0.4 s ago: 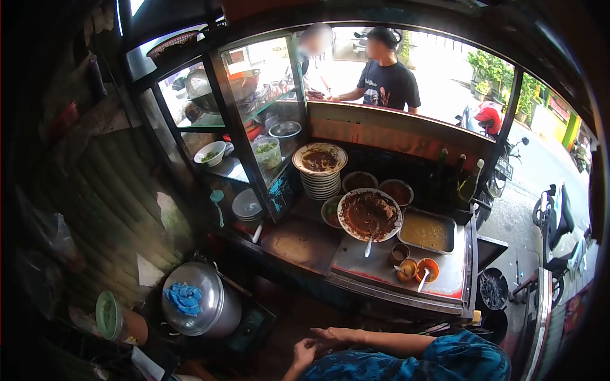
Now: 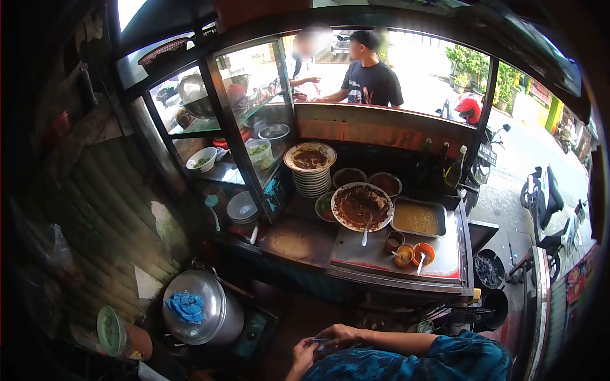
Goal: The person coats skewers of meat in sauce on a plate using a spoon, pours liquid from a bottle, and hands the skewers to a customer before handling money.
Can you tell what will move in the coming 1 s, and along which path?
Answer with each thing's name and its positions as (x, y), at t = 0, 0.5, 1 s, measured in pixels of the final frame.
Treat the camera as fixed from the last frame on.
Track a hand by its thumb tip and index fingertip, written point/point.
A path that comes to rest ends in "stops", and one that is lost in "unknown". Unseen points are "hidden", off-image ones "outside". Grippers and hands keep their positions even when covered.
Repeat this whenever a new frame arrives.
small folded bluish banknote: (323, 341) (330, 339) (337, 328)
left hand: (318, 342)/(316, 338) (323, 338)/(322, 334) (330, 325)/(330, 320)
right hand: (325, 343)/(317, 338) (328, 334)/(326, 333) (339, 325)/(335, 322)

